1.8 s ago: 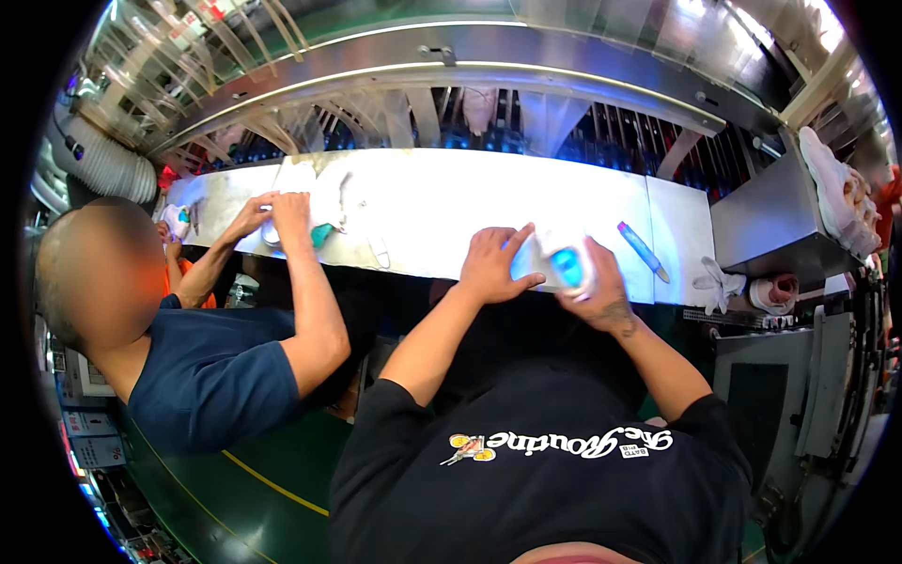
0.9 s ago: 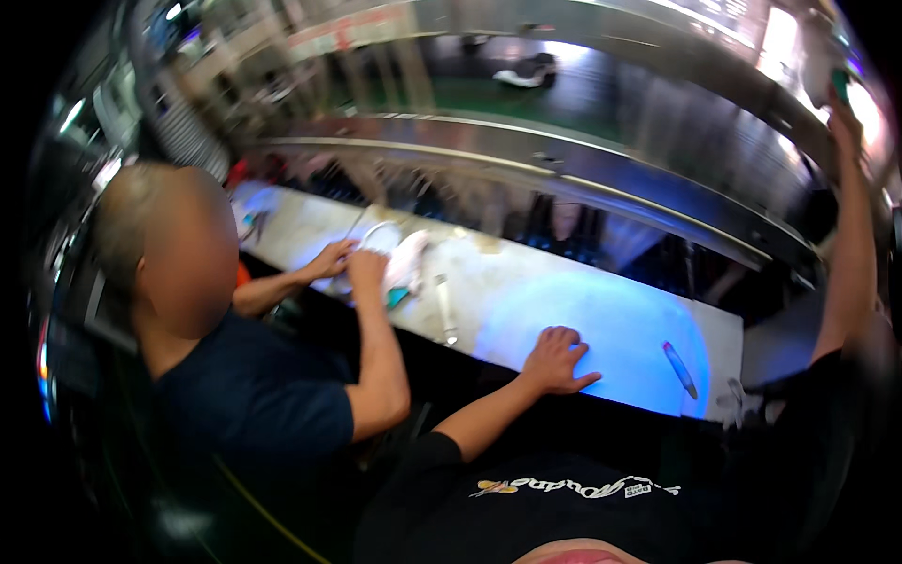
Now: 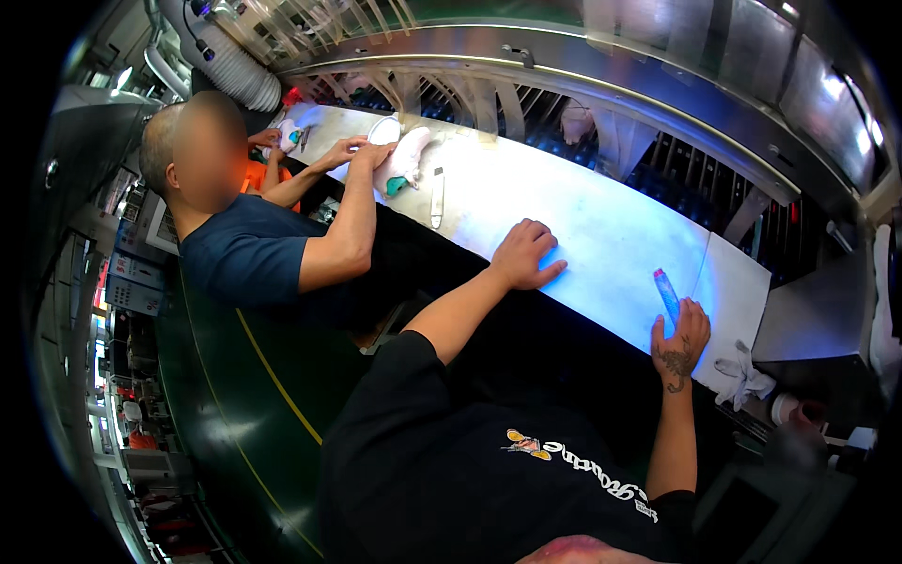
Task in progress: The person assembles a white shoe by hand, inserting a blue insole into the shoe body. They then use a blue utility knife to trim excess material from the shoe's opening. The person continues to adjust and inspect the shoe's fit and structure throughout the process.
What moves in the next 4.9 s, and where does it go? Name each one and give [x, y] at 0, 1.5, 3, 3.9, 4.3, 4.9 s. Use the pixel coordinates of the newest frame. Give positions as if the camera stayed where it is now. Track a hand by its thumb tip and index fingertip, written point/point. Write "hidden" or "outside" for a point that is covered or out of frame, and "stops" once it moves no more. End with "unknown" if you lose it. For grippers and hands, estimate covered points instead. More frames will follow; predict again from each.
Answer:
white shoe upper on a teal last: [576, 123] [544, 175] [544, 281] [551, 282] [550, 286] [547, 290]
left hand: [561, 263]/[552, 246] [516, 186]/[508, 174] [558, 258]/[562, 238] [585, 234]/[588, 228] [577, 256]/[585, 243] [581, 264]/[586, 258]
right hand: [663, 319]/[684, 301] [527, 20]/outside [587, 298]/[605, 272] [600, 289]/[607, 277] [600, 283]/[606, 274] [598, 275]/[606, 271]

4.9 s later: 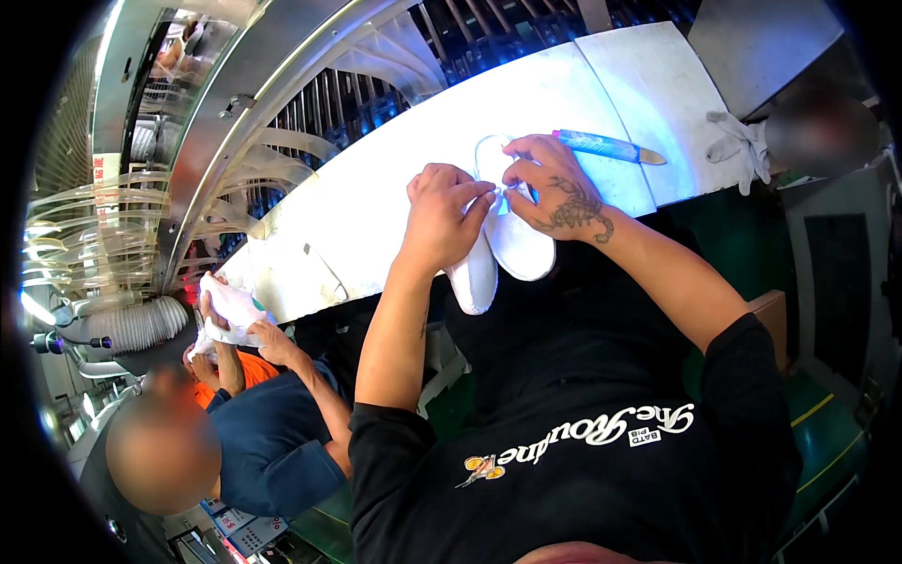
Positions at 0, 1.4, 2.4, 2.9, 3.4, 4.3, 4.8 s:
left hand: [484, 201]/[484, 191] [481, 186]/[482, 179] [476, 193]/[481, 187] [478, 191]/[481, 188] [481, 194]/[468, 180] [478, 206]/[489, 198] [454, 225]/[457, 204]

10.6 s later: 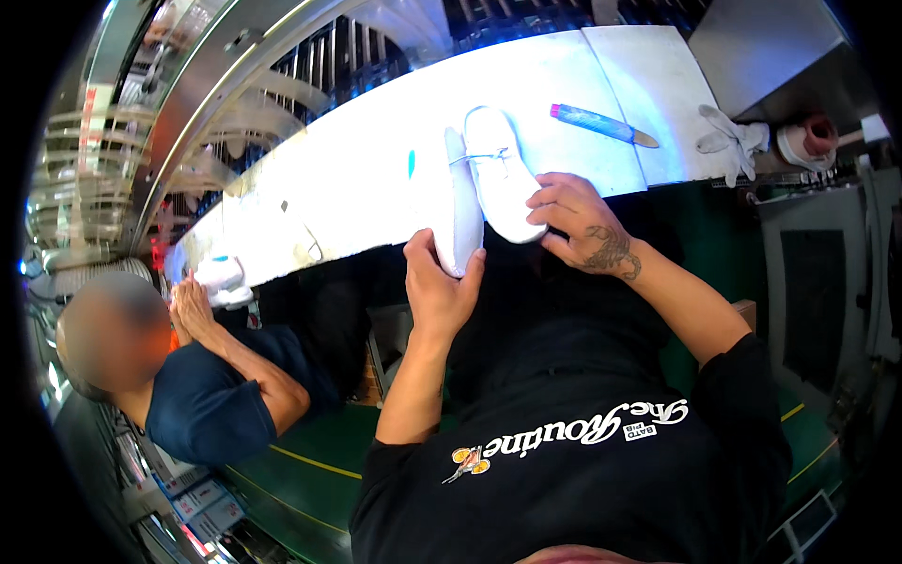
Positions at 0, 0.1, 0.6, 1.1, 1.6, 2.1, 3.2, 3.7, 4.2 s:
white shoe upper on a teal last: [450, 202] [442, 197] [492, 227] [529, 250] [525, 246] [525, 238] [510, 252] [518, 251] [535, 224]
white shoe sole: [503, 176] [502, 176] [522, 297] [542, 327] [543, 324] [542, 313] [520, 312] [527, 304] [554, 290]
left hand: [473, 248]/[436, 234] [458, 250]/[418, 230] [490, 297]/[469, 236] [554, 335]/[522, 315] [541, 332]/[513, 318] [537, 320]/[493, 298] [537, 311]/[502, 298] [554, 306]/[507, 293] [559, 309]/[518, 290]
right hand: [540, 240]/[535, 218] [534, 240]/[532, 222] [543, 294]/[534, 265] [564, 320]/[574, 300] [548, 323]/[565, 307] [549, 310]/[579, 264] [532, 314]/[519, 250] [547, 320]/[536, 261] [567, 295]/[562, 239]

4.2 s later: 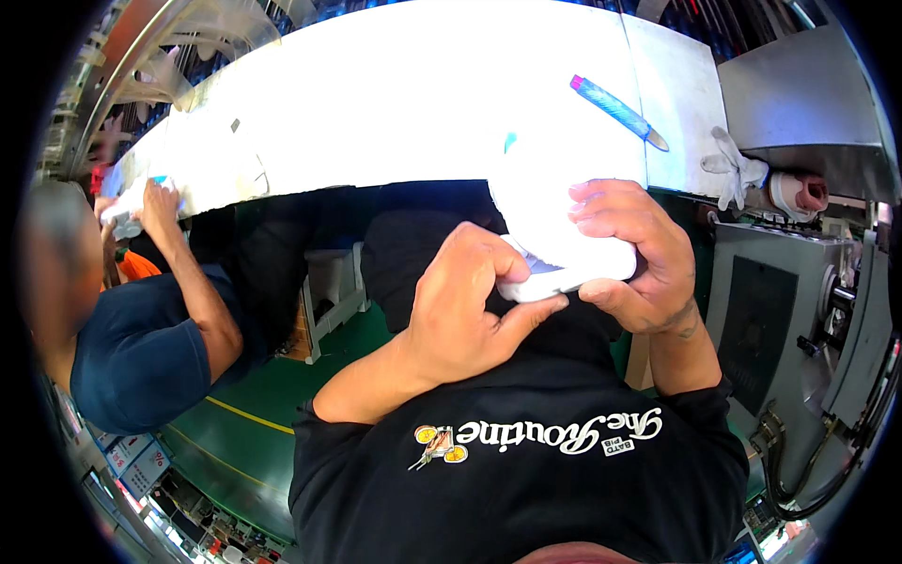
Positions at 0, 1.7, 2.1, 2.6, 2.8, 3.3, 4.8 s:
white shoe upper on a teal last: [550, 202] [584, 215] [599, 214] [591, 222] [588, 224] [514, 233] [527, 222]
white shoe sole: [558, 281] [594, 277] [591, 262] [579, 269] [575, 272] [529, 294] [514, 309]
left hand: [552, 299]/[517, 274] [588, 257]/[600, 175] [599, 247]/[615, 181] [589, 248]/[592, 181] [582, 252]/[586, 185] [528, 315]/[526, 216] [534, 316]/[532, 250]
right hand: [572, 289]/[583, 227] [610, 271]/[626, 197] [611, 261]/[643, 188] [621, 276]/[634, 199] [623, 277]/[628, 205] [536, 306]/[549, 211] [531, 308]/[547, 306]

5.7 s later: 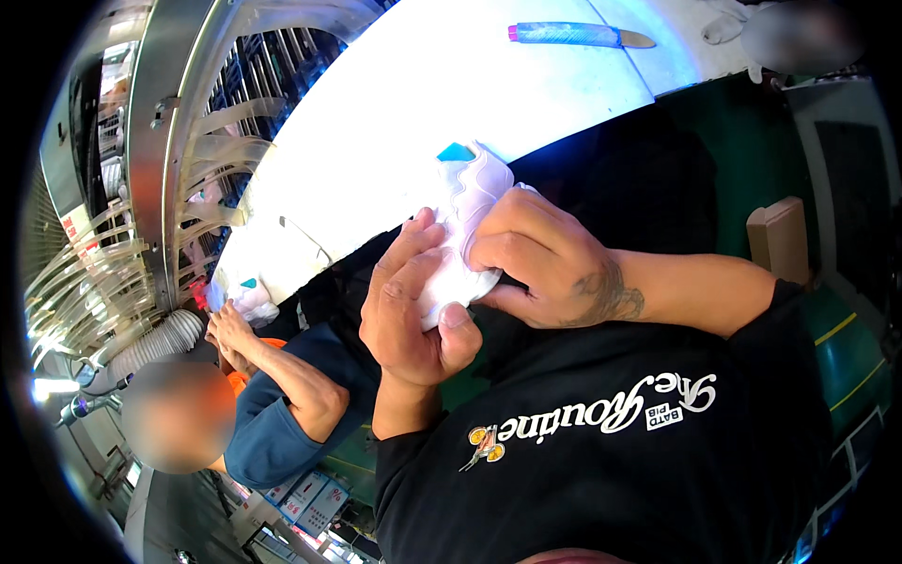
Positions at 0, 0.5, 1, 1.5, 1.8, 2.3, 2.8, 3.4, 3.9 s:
white shoe upper on a teal last: [462, 219] [460, 193] [426, 209] [419, 197] [405, 193] [392, 194] [409, 223] [412, 236] [417, 237]
white shoe sole: [479, 285] [470, 290] [446, 246] [424, 242] [418, 228] [414, 213] [430, 255] [438, 265] [446, 264]
left hand: [460, 293]/[431, 252] [501, 296]/[446, 254] [446, 268]/[389, 237] [402, 255]/[366, 208] [415, 240]/[361, 202] [397, 211]/[344, 199] [401, 279]/[361, 238] [390, 301]/[366, 257] [411, 288]/[380, 263]
right hand: [481, 288]/[480, 265] [490, 285]/[485, 258] [455, 263]/[456, 208] [440, 255]/[446, 225] [435, 240]/[442, 197] [414, 223]/[428, 166] [441, 254]/[447, 210] [459, 250]/[467, 213] [463, 252]/[470, 211]

